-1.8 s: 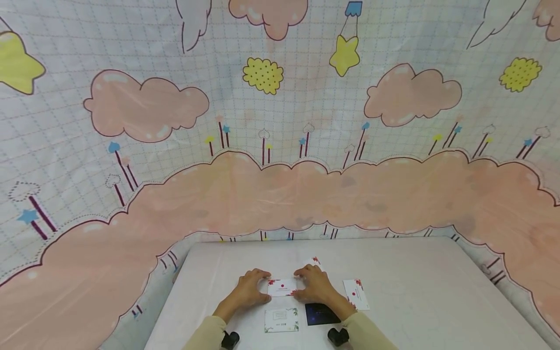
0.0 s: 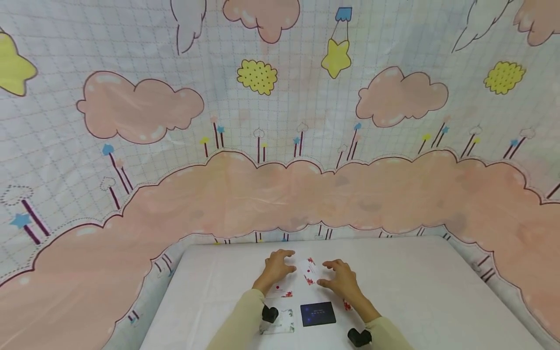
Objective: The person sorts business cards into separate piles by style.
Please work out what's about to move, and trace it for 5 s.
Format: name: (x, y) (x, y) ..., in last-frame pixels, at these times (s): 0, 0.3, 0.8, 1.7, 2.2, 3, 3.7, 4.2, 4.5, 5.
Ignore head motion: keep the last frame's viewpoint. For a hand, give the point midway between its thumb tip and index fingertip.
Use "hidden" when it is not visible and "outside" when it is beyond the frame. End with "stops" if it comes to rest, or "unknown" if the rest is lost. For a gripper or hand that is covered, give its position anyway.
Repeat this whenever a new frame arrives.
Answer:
white business card with red flowers: (309, 271) (309, 271) (309, 271) (307, 271) (309, 271) (310, 263) (307, 269) (301, 271) (295, 268) (284, 276)
left hand: (290, 260) (291, 262) (294, 264) (294, 268) (294, 268) (295, 262) (294, 266) (286, 268) (279, 267) (266, 276)
right hand: (314, 273) (313, 274) (312, 274) (311, 276) (310, 277) (310, 269) (308, 273) (305, 273) (299, 272) (290, 275)

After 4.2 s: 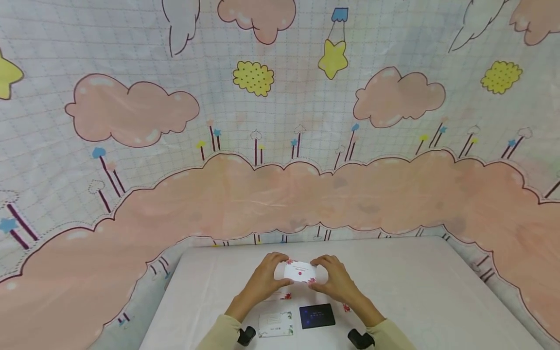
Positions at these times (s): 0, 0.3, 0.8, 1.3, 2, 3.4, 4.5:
white business card with red flowers: (300, 272) (294, 270) (283, 277) (276, 282) (275, 286) stops
left hand: (285, 269) (278, 269) (265, 277) (258, 283) (258, 287) (258, 289) (272, 272)
right hand: (304, 274) (298, 273) (289, 277) (282, 282) (281, 286) (280, 287) (314, 279)

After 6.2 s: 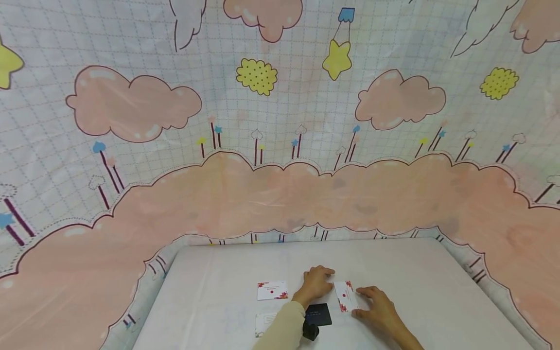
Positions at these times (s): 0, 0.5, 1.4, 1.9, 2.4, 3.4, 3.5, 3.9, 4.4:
white business card with red flowers: (346, 297) (346, 297) (346, 297) (348, 294) (347, 289) (325, 279) (322, 278) (313, 274) (296, 273)
left hand: (328, 279) (331, 285) (331, 288) (332, 287) (328, 284) (310, 273) (307, 272) (296, 272) (279, 272)
right hand: (349, 302) (349, 304) (347, 303) (348, 301) (343, 295) (327, 283) (325, 281) (318, 277) (302, 275)

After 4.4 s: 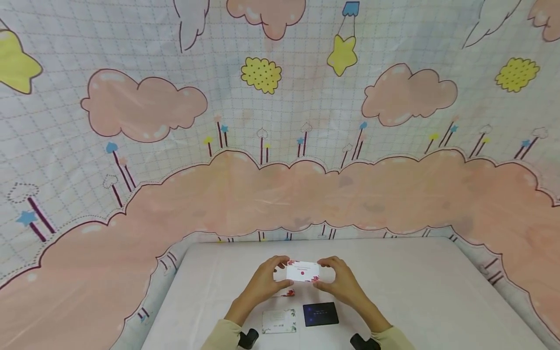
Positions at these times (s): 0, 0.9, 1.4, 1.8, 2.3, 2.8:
white business card with red flowers: (303, 271) (285, 278) (280, 283) (279, 286) stops
left hand: (286, 270) (266, 278) (262, 284) stops
right hand: (309, 274) (292, 279) (287, 283) stops

